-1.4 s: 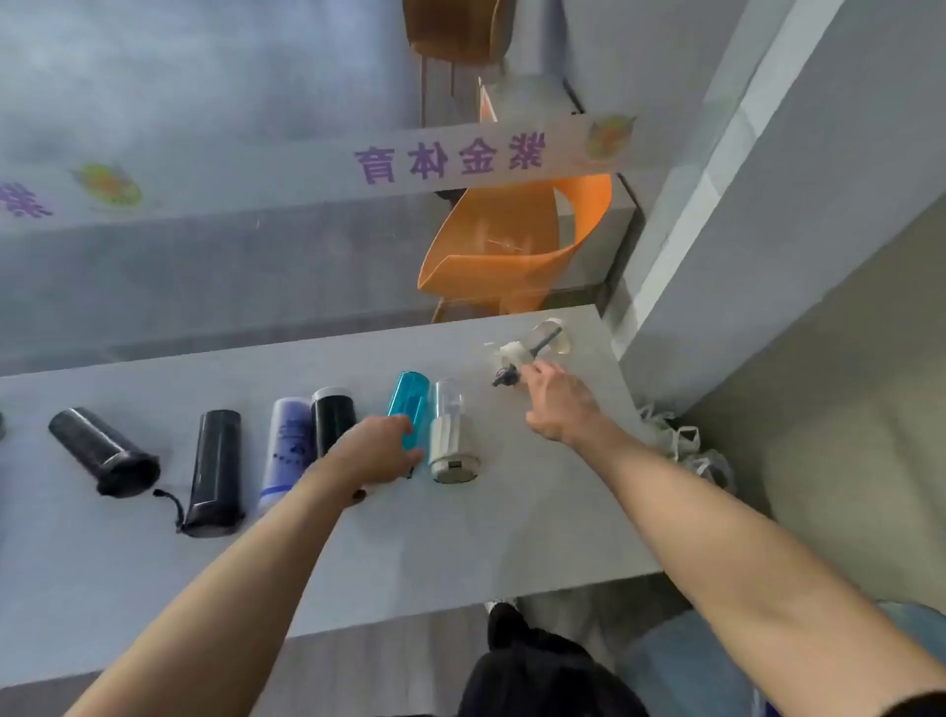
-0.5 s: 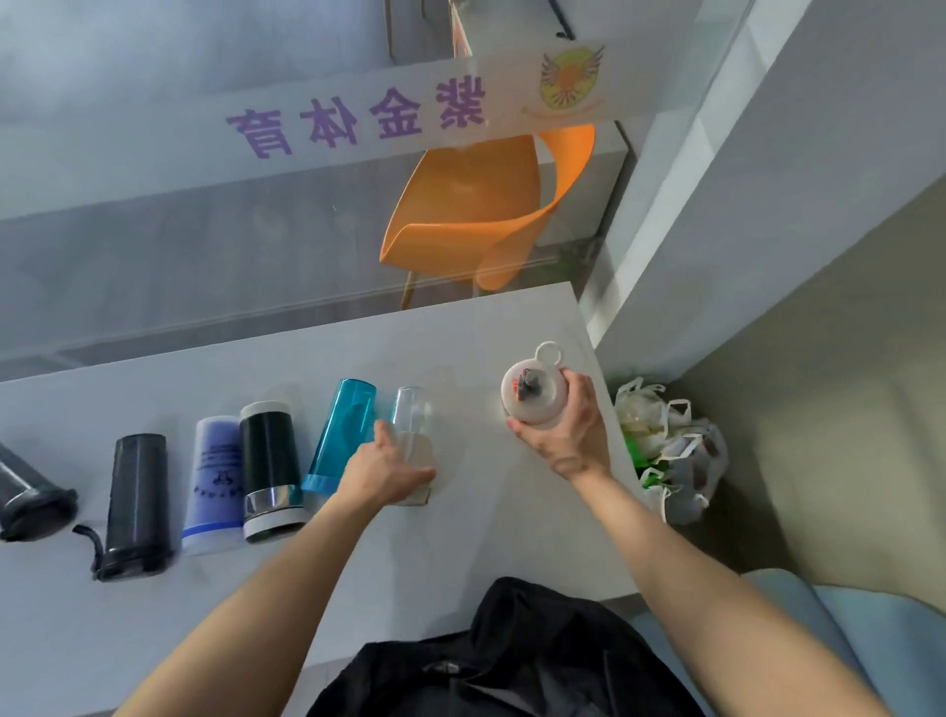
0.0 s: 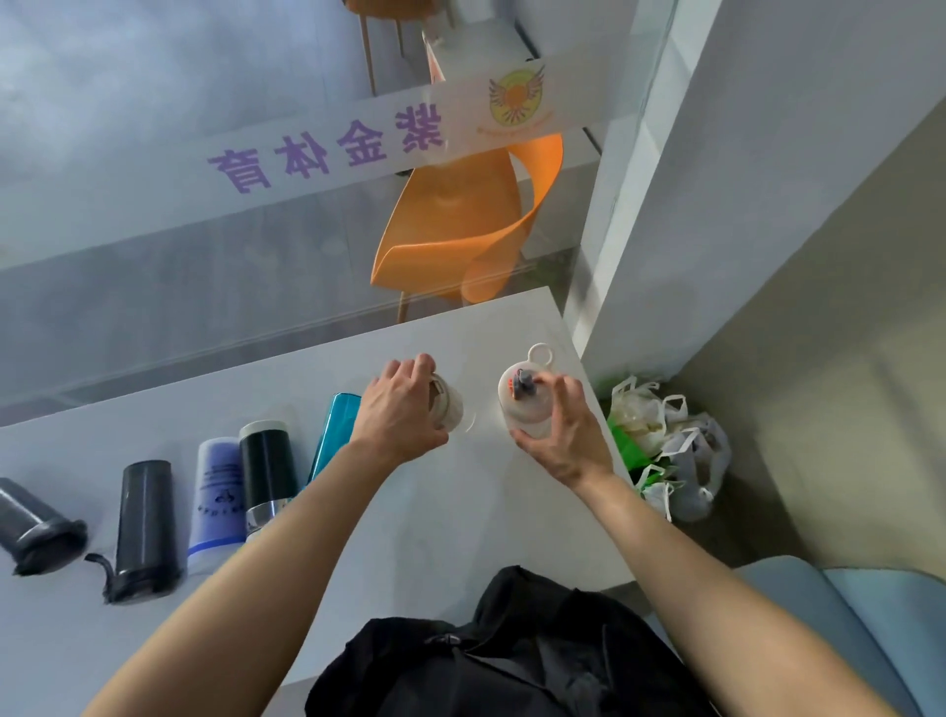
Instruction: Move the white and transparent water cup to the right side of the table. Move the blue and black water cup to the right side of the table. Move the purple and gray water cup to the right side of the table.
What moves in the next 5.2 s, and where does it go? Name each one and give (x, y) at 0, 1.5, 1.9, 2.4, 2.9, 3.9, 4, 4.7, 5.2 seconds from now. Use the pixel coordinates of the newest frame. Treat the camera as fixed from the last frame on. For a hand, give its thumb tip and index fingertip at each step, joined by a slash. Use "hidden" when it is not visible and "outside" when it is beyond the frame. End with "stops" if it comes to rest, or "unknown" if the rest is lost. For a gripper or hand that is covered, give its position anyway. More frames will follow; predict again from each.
teal blue bottle: (334, 433) (362, 459) (376, 446) (368, 433) (383, 442) stops
black thermos with silver band: (268, 470) (265, 476) (272, 473) (270, 445) (286, 443) stops
lavender bottle with blue stripe: (217, 503) (217, 503) (217, 503) (217, 503) (217, 503) (216, 501) (206, 485) (206, 484) (223, 496)
dark gray bottle with strap: (143, 529) (143, 529) (143, 529) (143, 529) (143, 529) (149, 523) (131, 518) (111, 509) (118, 505)
left hand: (450, 429)/(432, 367) (303, 510)/(254, 491) (300, 528)/(260, 496) (288, 458)/(254, 411) (287, 460)/(284, 386) (157, 576)/(133, 573) (132, 570)/(115, 565) (98, 526)/(73, 486) (65, 546)/(54, 481)
right hand: (511, 430)/(540, 380) (340, 500)/(403, 472) (352, 464)/(377, 414) (335, 471)/(371, 395) (309, 556)/(322, 518) (165, 531)/(217, 487) (151, 523)/(193, 469) (147, 527)/(190, 468) (82, 608)/(119, 576)

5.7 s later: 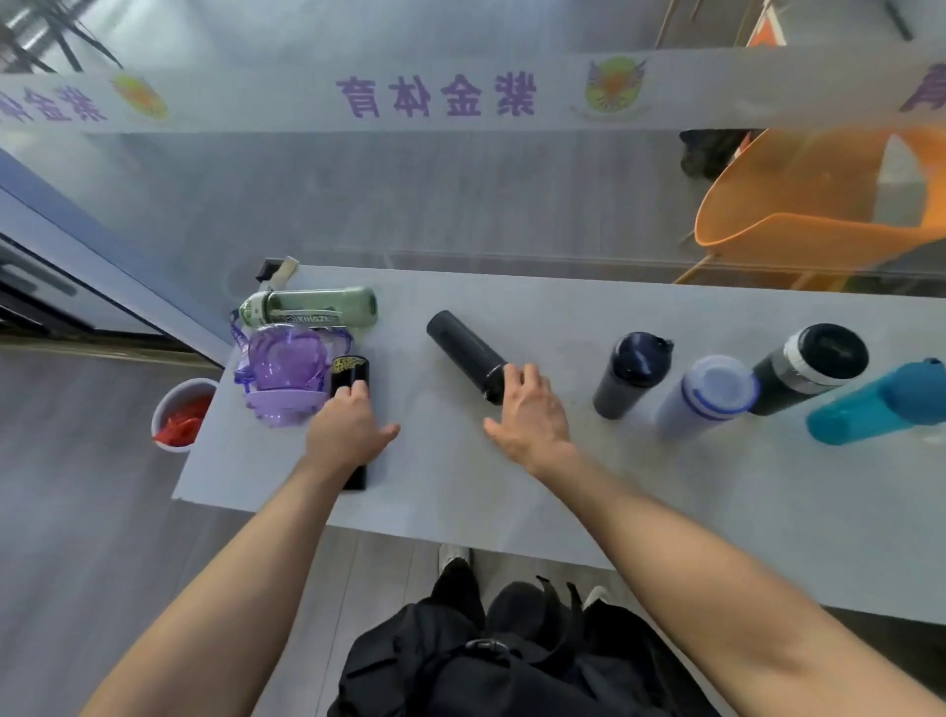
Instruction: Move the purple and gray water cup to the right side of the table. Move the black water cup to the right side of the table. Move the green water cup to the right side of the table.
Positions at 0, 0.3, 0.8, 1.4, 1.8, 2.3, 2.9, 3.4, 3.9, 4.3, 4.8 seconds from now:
dark gray bottle with black lid: (470, 355) (470, 354) (477, 362) (540, 375) (543, 381) stops
tall black thermos with gold print: (350, 414) (352, 419) (375, 405) (425, 352) (445, 356) (434, 346) stops
green bottle: (309, 308) (309, 308) (309, 308) (309, 308) (309, 308) (309, 308) (323, 311) (359, 314) (313, 273) (390, 293) (371, 286)
left hand: (399, 426)/(363, 402) (375, 456)/(324, 419) (385, 445)/(356, 411) (439, 349)/(414, 311) (450, 359)/(442, 309) (394, 353)/(388, 291) (236, 352)/(232, 322) (191, 375)/(197, 360) (207, 383)/(216, 362) (255, 339)/(271, 326) (275, 344)/(279, 339)
right hand: (487, 420)/(511, 380) (488, 403)/(515, 373) (475, 383)/(515, 354) (519, 375)/(564, 347) (517, 390)/(570, 355) (453, 273)/(472, 283) (300, 331)/(317, 322) (256, 327)/(260, 302) (263, 287)/(266, 242) (340, 268)/(368, 240) (318, 281)/(371, 230)

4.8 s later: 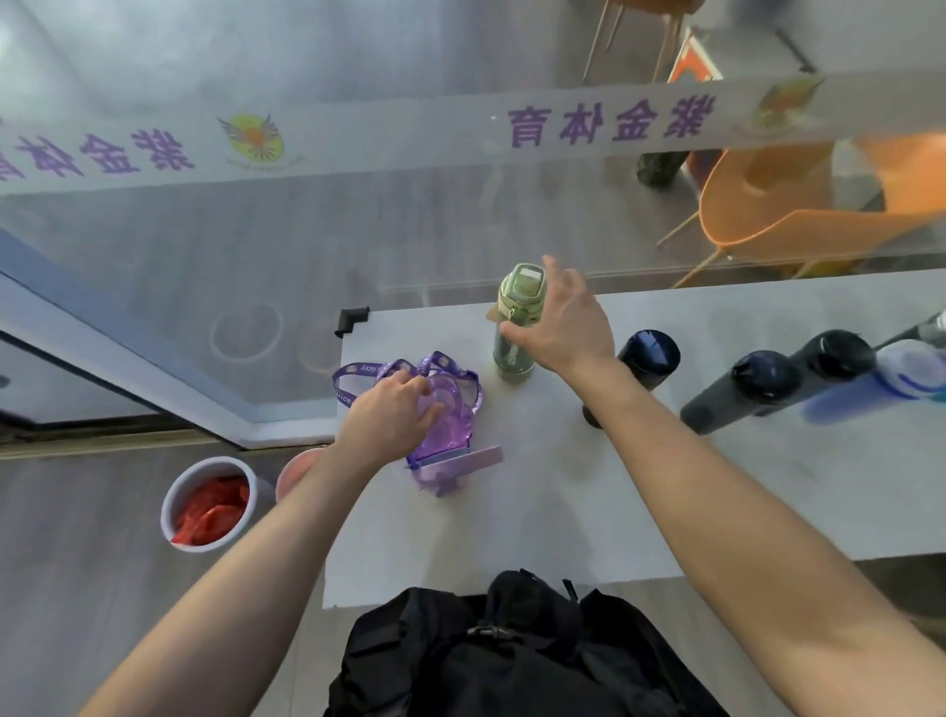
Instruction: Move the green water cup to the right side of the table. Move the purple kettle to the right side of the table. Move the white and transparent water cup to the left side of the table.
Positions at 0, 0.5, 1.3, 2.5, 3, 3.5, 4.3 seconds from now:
left hand: (440, 400)/(427, 394) (475, 456)/(458, 439) (395, 408)/(401, 412) (429, 362)/(437, 353) (605, 472)/(598, 447) (850, 493)/(830, 465) outside
right hand: (504, 323)/(550, 262) (559, 503)/(564, 482) (539, 499)/(541, 479) (517, 467)/(532, 440) (717, 543)/(726, 511) outside outside

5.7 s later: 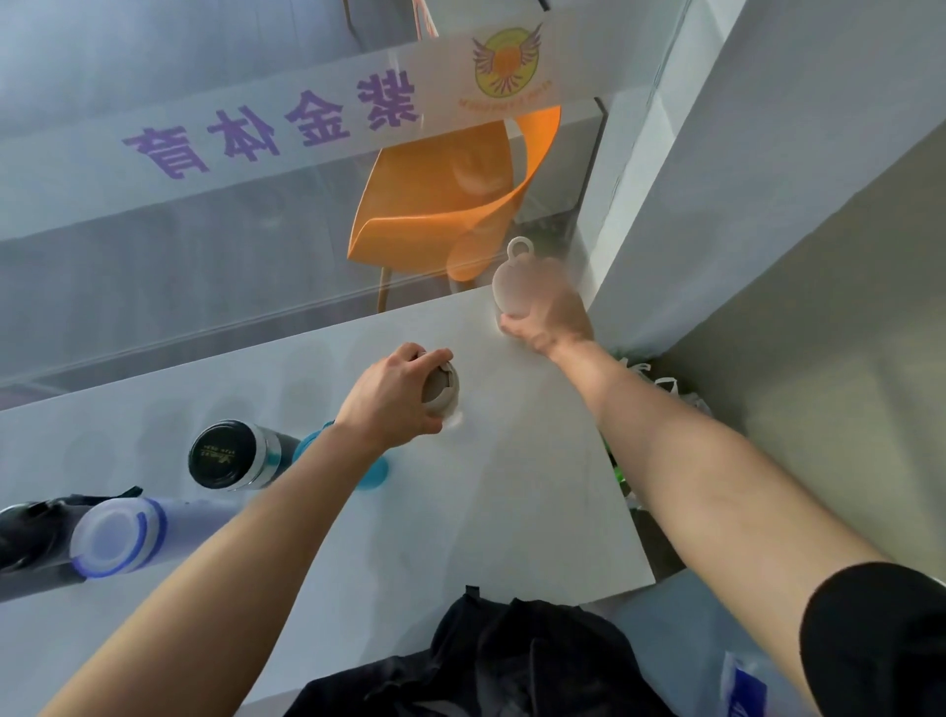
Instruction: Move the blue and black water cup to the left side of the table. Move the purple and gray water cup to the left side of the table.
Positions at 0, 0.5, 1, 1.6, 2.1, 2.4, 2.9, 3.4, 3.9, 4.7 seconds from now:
clear bottle with beige lid: (439, 390) (440, 389) (442, 329) (446, 300) (438, 302) stops
teal blue bottle: (347, 457) (347, 457) (347, 457) (347, 457) (347, 457) (347, 457) (344, 401) (353, 334) stops
black thermos with silver band: (242, 455) (242, 455) (242, 455) (242, 455) (242, 455) (242, 455) (259, 449) (253, 427) (245, 417) (129, 424)
left hand: (445, 419)/(447, 351) (447, 418)/(444, 344) (447, 356)/(439, 290) (444, 327)/(438, 261) (406, 323)/(378, 266) (271, 385)/(266, 361) (269, 472)/(258, 411) (264, 448)/(254, 387) (258, 436)/(238, 378) (145, 432)/(138, 378)
right hand: (502, 321)/(518, 269) (512, 328)/(557, 257) (506, 446)/(511, 405) (508, 454)/(508, 397) (486, 445)/(505, 405) (320, 499)/(338, 393) (331, 437)/(335, 367) (336, 350)/(349, 289) (294, 371)/(317, 345) (116, 594)/(113, 494)

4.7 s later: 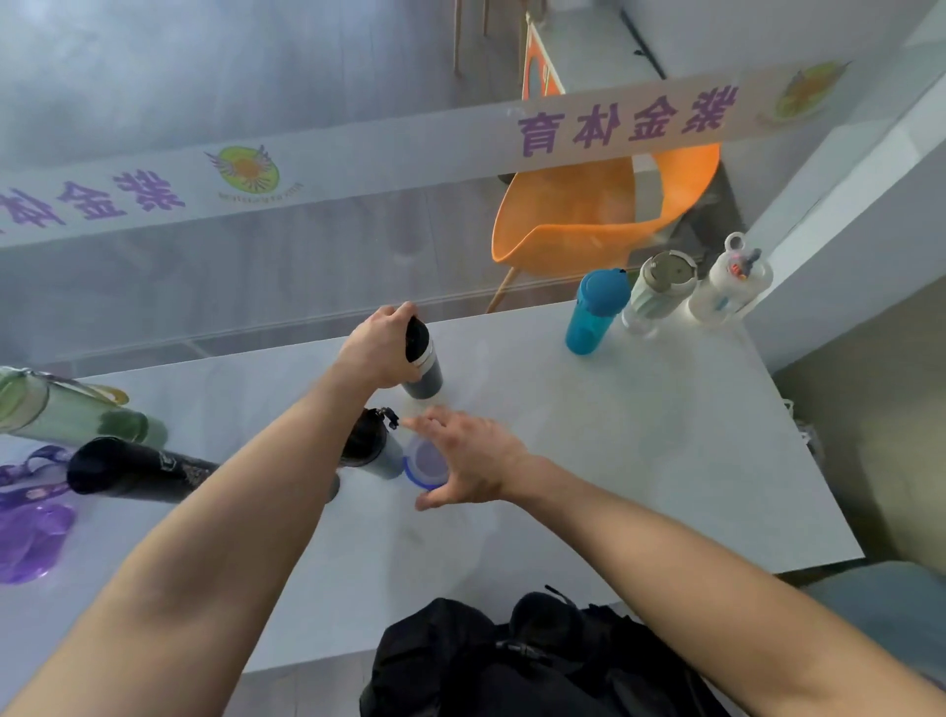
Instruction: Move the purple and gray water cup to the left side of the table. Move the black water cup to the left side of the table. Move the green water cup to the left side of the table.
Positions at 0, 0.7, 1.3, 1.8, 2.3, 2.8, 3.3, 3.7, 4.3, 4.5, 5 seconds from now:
teal blue bottle: (596, 310) (596, 310) (590, 305) (585, 300) (577, 302) (573, 300) (577, 306) stops
black thermos with silver band: (420, 358) (431, 349) (420, 341) (420, 341) (420, 341) (420, 341) (420, 341) (420, 341) (416, 352) (417, 341) (418, 334)
lavender bottle with blue stripe: (427, 463) (513, 312) (513, 312) (518, 309) (518, 308) (514, 309) stops
dark gray bottle with strap: (371, 444) (371, 444) (371, 444) (371, 444) (371, 444) (371, 444) (371, 444) (371, 444) (354, 423) (336, 394) (339, 372)
left hand: (418, 370)/(413, 324) (429, 369)/(424, 318) (507, 345)/(493, 274) (524, 335)/(522, 277) (521, 334)/(524, 275) (515, 335)/(521, 277) (518, 332)/(506, 253) (428, 330)/(405, 293) (353, 453)/(350, 410) (340, 418)/(331, 371) (341, 390)/(331, 346)
right hand: (419, 497)/(410, 414) (495, 335)/(518, 283) (565, 297)/(574, 269) (580, 322)/(585, 268) (572, 322)/(579, 265) (567, 320)/(576, 265) (590, 318)/(614, 274) (507, 403)/(512, 379) (405, 369)/(421, 307) (402, 353)/(422, 297) (438, 378)/(462, 350)

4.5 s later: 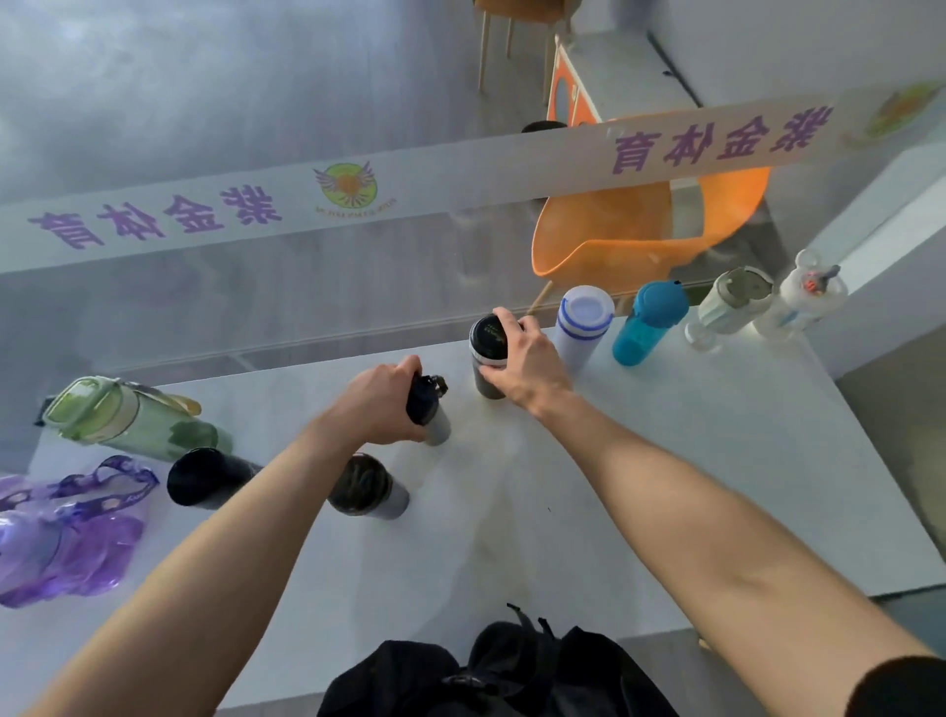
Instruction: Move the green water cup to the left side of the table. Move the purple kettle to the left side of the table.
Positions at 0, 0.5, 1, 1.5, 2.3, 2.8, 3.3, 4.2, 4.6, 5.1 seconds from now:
dark gray bottle with strap: (427, 408) (422, 383) (424, 372) (430, 367) (430, 358) (427, 355) (415, 349) stops
dark gray bottle with black lid: (368, 488) (368, 488) (368, 488) (368, 488) (368, 488) (368, 488) (368, 488) (336, 387) (349, 371) (341, 373)
tall black thermos with gold print: (210, 478) (210, 478) (210, 478) (210, 478) (210, 478) (210, 478) (210, 478) (274, 456) stops
left hand: (423, 432)/(412, 384) (419, 403)/(407, 360) (422, 388)/(411, 344) (428, 382)/(415, 343) (428, 376)/(417, 326) (426, 374)/(417, 317) (321, 392)/(300, 364) (252, 453)/(248, 421) (255, 455)/(248, 422) (259, 455)/(251, 415)
right hand: (479, 367)/(498, 312) (514, 392)/(535, 365) (479, 378)/(515, 322) (487, 355)/(502, 298) (520, 435)/(532, 411) (499, 449)/(506, 423) (351, 503)/(356, 429) (312, 400)/(323, 347) (328, 382)/(338, 334) (318, 393)/(344, 315)

